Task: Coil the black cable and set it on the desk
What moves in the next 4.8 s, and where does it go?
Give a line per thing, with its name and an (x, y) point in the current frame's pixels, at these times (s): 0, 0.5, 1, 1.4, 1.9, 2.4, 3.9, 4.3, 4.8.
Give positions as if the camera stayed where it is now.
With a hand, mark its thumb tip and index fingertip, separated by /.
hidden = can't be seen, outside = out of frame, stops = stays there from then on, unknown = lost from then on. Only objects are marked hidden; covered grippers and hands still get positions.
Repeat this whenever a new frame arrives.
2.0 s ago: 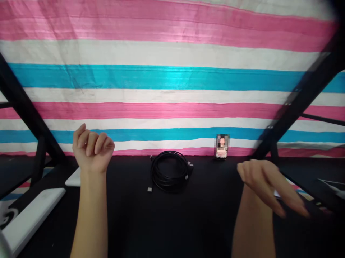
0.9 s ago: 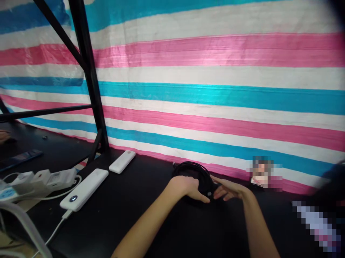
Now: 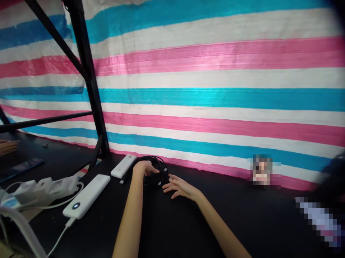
black HDMI cable: (149, 171) (150, 169) (146, 154) (143, 147) (184, 152) (186, 155) (208, 156) (211, 151) (213, 154)
black HDMI cable: (150, 174) (161, 174) stops
black coiled cable: (150, 176) (161, 176) stops
left hand: (157, 172)/(154, 173) (162, 171)/(160, 170) (141, 141)/(140, 142) (133, 129)/(137, 128) (180, 133)/(177, 130) (169, 129)/(167, 128) (126, 133)/(130, 128) (143, 130)/(146, 133) (162, 134)/(162, 134)
right hand: (169, 178)/(167, 175) (169, 180)/(168, 174) (169, 179)/(168, 174) (178, 168)/(176, 166) (197, 159)/(190, 143) (215, 148)/(207, 138) (336, 160)/(306, 147) outside/(317, 149) (306, 153)/(289, 145)

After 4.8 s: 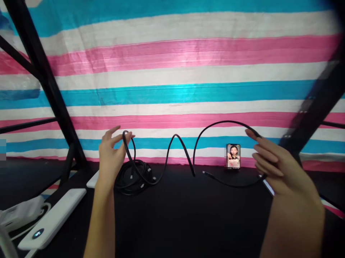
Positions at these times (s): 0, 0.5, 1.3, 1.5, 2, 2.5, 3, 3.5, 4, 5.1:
black HDMI cable: (182, 149) (192, 156) (173, 168) (176, 166) (179, 162) (171, 155) (183, 150) (183, 149) (179, 154) (174, 163)
left hand: (132, 135)/(134, 135) (142, 145)/(137, 139) (160, 146)/(157, 145) (165, 147)/(160, 147) (170, 147)/(167, 143) (156, 138)/(146, 152) (169, 143)/(169, 156) unknown
right hand: (254, 137)/(243, 132) (261, 141)/(252, 139) (183, 148)/(174, 157) (179, 162)/(178, 147) (187, 147)/(183, 147) (181, 148)/(181, 143) (197, 143)/(206, 155) (199, 152)/(208, 168) (189, 142)/(193, 137) (180, 144)/(182, 148)

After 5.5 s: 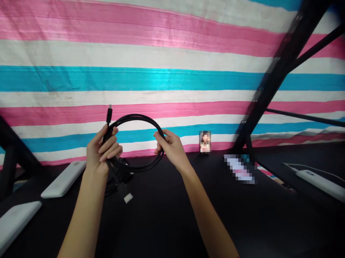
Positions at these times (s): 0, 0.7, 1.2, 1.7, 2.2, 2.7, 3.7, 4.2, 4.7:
black HDMI cable: (135, 143) (145, 149) (145, 154) (146, 166) (159, 159) (154, 160) (160, 171) stops
left hand: (107, 128)/(116, 132) (131, 129)/(119, 149) (143, 142)/(129, 154) (152, 161)/(147, 166) (152, 147)/(141, 159) (151, 145)/(135, 156) (149, 160)/(146, 155) (149, 159)/(145, 154) (149, 171)/(141, 176)
right hand: (154, 133)/(154, 137) (156, 133)/(159, 127) (159, 140)/(167, 118) (156, 151)/(152, 149) (167, 141)/(171, 148) (162, 140)/(167, 149) (164, 157)/(164, 158) (165, 161)/(167, 155) (169, 166)/(174, 163)

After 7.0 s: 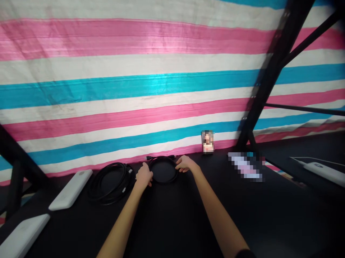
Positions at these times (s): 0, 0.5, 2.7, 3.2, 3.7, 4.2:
black HDMI cable: (112, 182) (112, 182) hidden (107, 172) (117, 161) (135, 165)
left hand: (151, 171)/(148, 168) (147, 161)/(143, 163) unknown
right hand: (176, 170)/(176, 166) (175, 162)/(177, 160) (173, 155)/(174, 153) (173, 156)/(174, 153) (156, 159)/(155, 140) (153, 153)/(150, 144)

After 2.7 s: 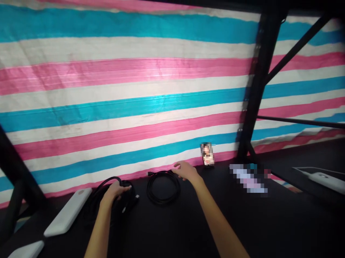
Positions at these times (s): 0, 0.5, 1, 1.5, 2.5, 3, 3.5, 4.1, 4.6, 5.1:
black HDMI cable: hidden (107, 190) (120, 178) (136, 181) (135, 183) (137, 194) (129, 184) (119, 197) (117, 198) (124, 197)
right hand: (173, 170)/(174, 167) (174, 170)/(174, 168) (156, 175)/(155, 155) (153, 169)/(150, 160) (208, 136)/(207, 141) (213, 138)/(212, 142) (194, 141)/(193, 144) (176, 154)/(175, 156) (140, 212)/(138, 210) (147, 182)/(143, 190)

